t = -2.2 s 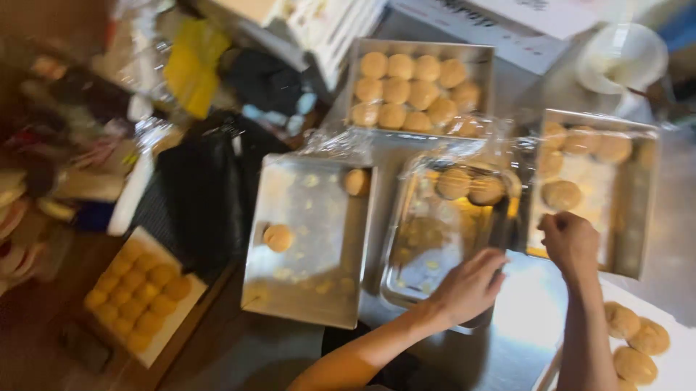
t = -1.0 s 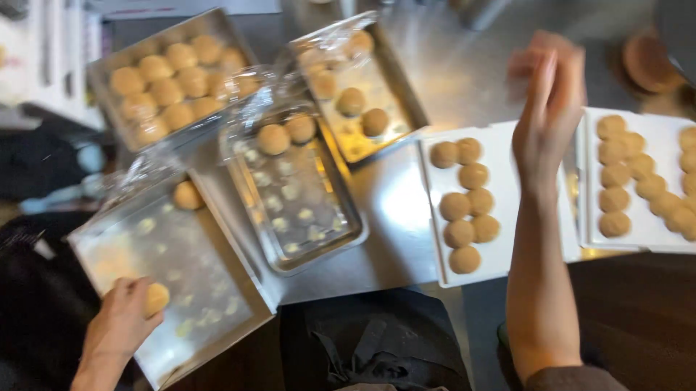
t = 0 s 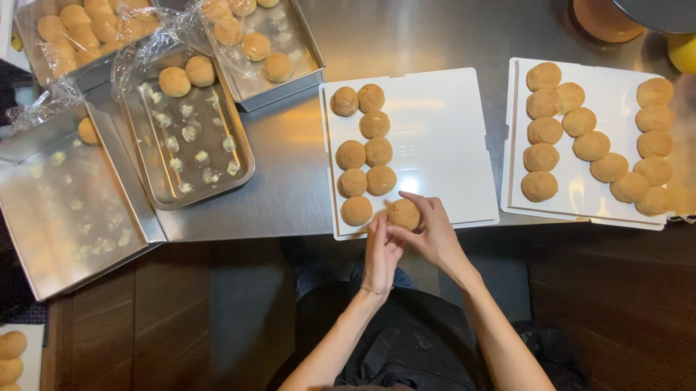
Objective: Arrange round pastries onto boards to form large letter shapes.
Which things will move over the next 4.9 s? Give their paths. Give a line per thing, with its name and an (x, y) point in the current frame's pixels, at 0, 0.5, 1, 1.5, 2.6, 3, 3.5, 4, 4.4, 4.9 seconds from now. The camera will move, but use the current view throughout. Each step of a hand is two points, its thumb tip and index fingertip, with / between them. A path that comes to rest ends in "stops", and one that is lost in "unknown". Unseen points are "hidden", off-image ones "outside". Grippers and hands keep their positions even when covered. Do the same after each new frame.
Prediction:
round golden pastry: (403, 214) (389, 206) (388, 204) (390, 203) (373, 208) (366, 210) (356, 210) stops
round golden pastry: (357, 211) (357, 211) (360, 206) (361, 205) (335, 217) (346, 216) (334, 222) (387, 207) stops
left hand: (375, 223)/(387, 210) (365, 227)/(345, 210) (371, 220)/(349, 197) (366, 216)/(345, 196) (341, 224)/(341, 215) (355, 222)/(348, 209) (341, 226)/(338, 216) (388, 225)/(383, 192) (368, 225)/(344, 194) (353, 198)/(335, 177)
right hand: (389, 234)/(401, 193) (390, 226)/(389, 193) (391, 222)/(397, 190) (394, 231)/(413, 208) (379, 219)/(358, 207) (365, 233)/(383, 201) (360, 232)/(371, 196) (400, 220)/(402, 197) (384, 222)/(393, 188) (410, 186)/(408, 169)

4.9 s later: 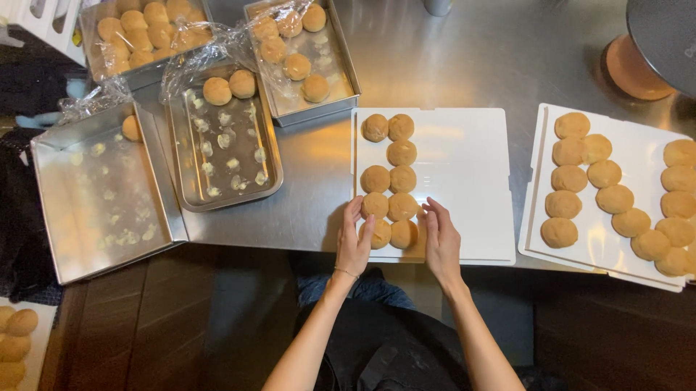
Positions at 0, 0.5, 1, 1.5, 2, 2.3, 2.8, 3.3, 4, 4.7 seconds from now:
round golden pastry: (296, 66) (296, 66) (296, 66) (296, 66) (296, 66) (296, 66) (296, 66) (296, 66) (296, 66) (309, 84)
clear plastic wrap: (237, 41) (237, 41) (237, 41) (257, 42) (264, 50) (254, 29) outside (343, 150) (373, 195) (532, 283)
left hand: (375, 218)/(361, 196) (231, 177)/(229, 167) (115, 65)/(97, 51) (216, 54)/(205, 45) (205, 86)/(194, 85) (195, 88)/(194, 89) outside (306, 129)/(299, 117) (297, 97)/(302, 87) (301, 97)/(318, 74)
right hand: (433, 214)/(432, 198) (422, 163)/(412, 161) (278, 106)/(283, 96) (243, 63)/(246, 45) (297, 71)/(306, 72) outside outside (340, 127)/(339, 125) (370, 184)/(378, 175) (528, 281)/(537, 277)

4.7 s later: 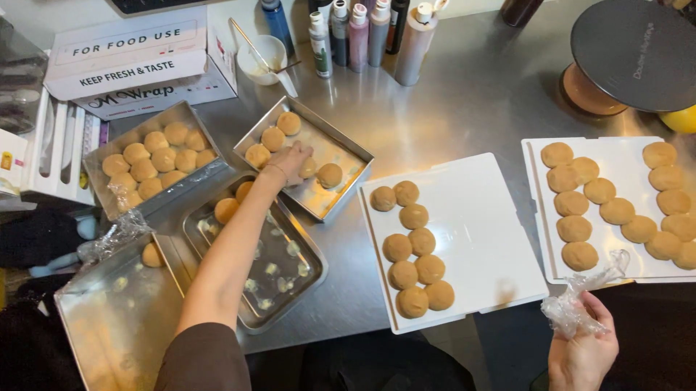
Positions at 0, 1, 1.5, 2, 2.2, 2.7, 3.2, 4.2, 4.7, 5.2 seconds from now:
round golden pastry: (307, 168) (391, 225) (414, 214) (414, 214) (414, 214) (414, 214) (414, 214) (414, 214) (414, 214) (406, 224)
round golden pastry: (686, 255) (686, 255) (686, 255) (686, 255) (686, 255) (686, 255) (686, 255) (686, 255) outside outside
clear plastic wrap: (576, 302) (605, 314) outside outside outside outside outside outside outside hidden
left hand: (300, 180)/(311, 155) (390, 227)/(364, 214) (355, 217)/(350, 210) (431, 260)/(423, 249) (540, 319)/(530, 304) (518, 322)/(516, 301) (555, 339)/(551, 316) (590, 382)/(576, 364) outside (394, 220)/(378, 209)
right hand: (577, 304)/(583, 298) (618, 316)/(622, 308) outside outside outside outside outside outside/(695, 358) (674, 261)/outside outside

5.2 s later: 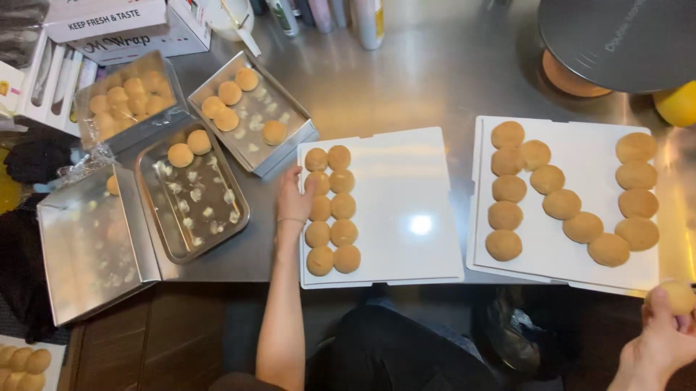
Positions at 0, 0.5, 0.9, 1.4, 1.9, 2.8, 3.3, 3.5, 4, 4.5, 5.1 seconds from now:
round golden pastry: (318, 184) (312, 175) (279, 178) (286, 171) (297, 174) (622, 263) (625, 255) (642, 257) (642, 257) (653, 258) (663, 240)
round golden pastry: (674, 298) (471, 202) (305, 169) stops
round golden pastry: (637, 234) (637, 234) (637, 234) (637, 234) (637, 234) (637, 234) (637, 234) (637, 234) (637, 234) (632, 220) (653, 216)
left hand: (312, 179)/(299, 167) (326, 186)/(302, 164) (279, 179)/(282, 176) (287, 171)/(292, 169) (300, 175)/(299, 171) (610, 286)/(599, 244) (553, 279)/(545, 261) (562, 279)/(554, 264) (593, 269)/(588, 253) (640, 237)/(612, 201) (663, 227)/(631, 198)
right hand: (646, 290)/(679, 289) (471, 208)/(478, 195) (303, 183)/(309, 154) (341, 171)/(346, 162) (335, 175)/(342, 164) (613, 274)/(646, 260) (603, 265)/(637, 243) (608, 272)/(656, 246) (617, 274)/(658, 244) (618, 266)/(669, 243) (646, 244)/(677, 231)

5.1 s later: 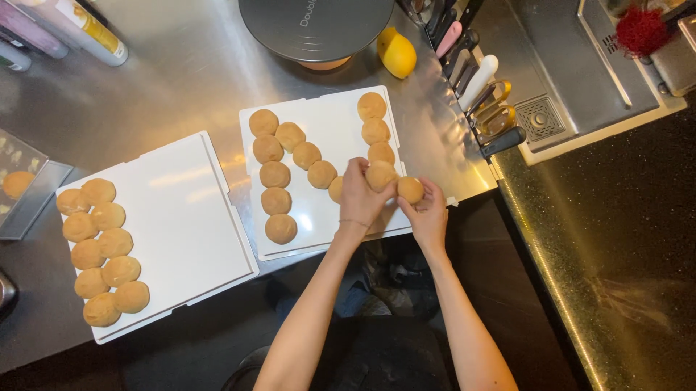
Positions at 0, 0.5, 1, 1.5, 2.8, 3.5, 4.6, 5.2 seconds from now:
round golden pastry: (410, 190) (384, 186) (383, 185) (389, 189) (389, 189) (382, 176) (415, 169) (379, 156)
round golden pastry: (381, 176) (361, 244) (369, 241) (380, 240) (389, 209) stops
round golden pastry: (381, 153) (381, 153) (381, 153) (381, 153) (381, 153) (381, 153) (379, 179) (381, 182)
left hand: (395, 182)/(368, 164) (363, 250)/(356, 235) (380, 248)/(362, 231) (394, 248)/(373, 227) (323, 288)/(318, 275) (343, 168)/(338, 159) (389, 188)/(370, 168) (369, 170)/(360, 165)
right hand: (403, 197)/(425, 177) (392, 202)/(401, 175) (383, 203)/(390, 171) (391, 208)/(400, 172) (397, 242)/(415, 211) (370, 179)/(392, 167) (409, 172)/(428, 162) (371, 163)/(390, 142)

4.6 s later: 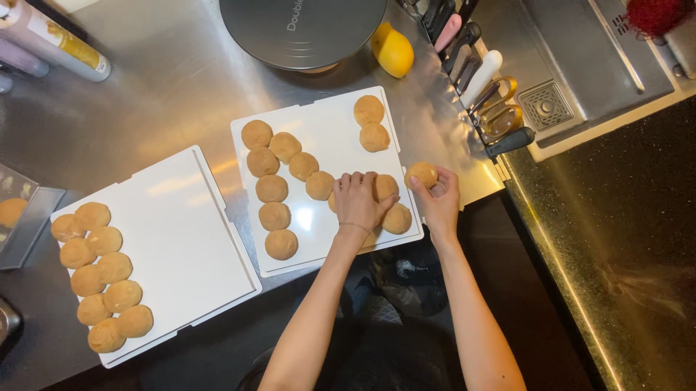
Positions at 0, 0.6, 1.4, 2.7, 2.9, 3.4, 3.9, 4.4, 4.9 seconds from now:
round golden pastry: (422, 176) (383, 164) stops
white square board: (326, 180) (326, 180) (326, 180) (325, 180) (323, 182) (322, 187) (325, 187) (306, 187) (306, 187)
left hand: (396, 197)/(374, 177) (373, 180)/(364, 175) (324, 204)/(324, 196) (270, 251)/(266, 232) (274, 252)/(269, 233) (281, 264)/(264, 242) (288, 265)/(269, 244) (228, 334)/(221, 311) (185, 319)/(187, 298)
right hand: (416, 179)/(435, 166) (375, 171)/(393, 148) (385, 201)/(404, 181) (397, 225)/(420, 211) (399, 227)/(416, 214) (423, 228)/(422, 219) (412, 222)/(415, 214) (291, 132)/(308, 124) (302, 140)/(307, 132)

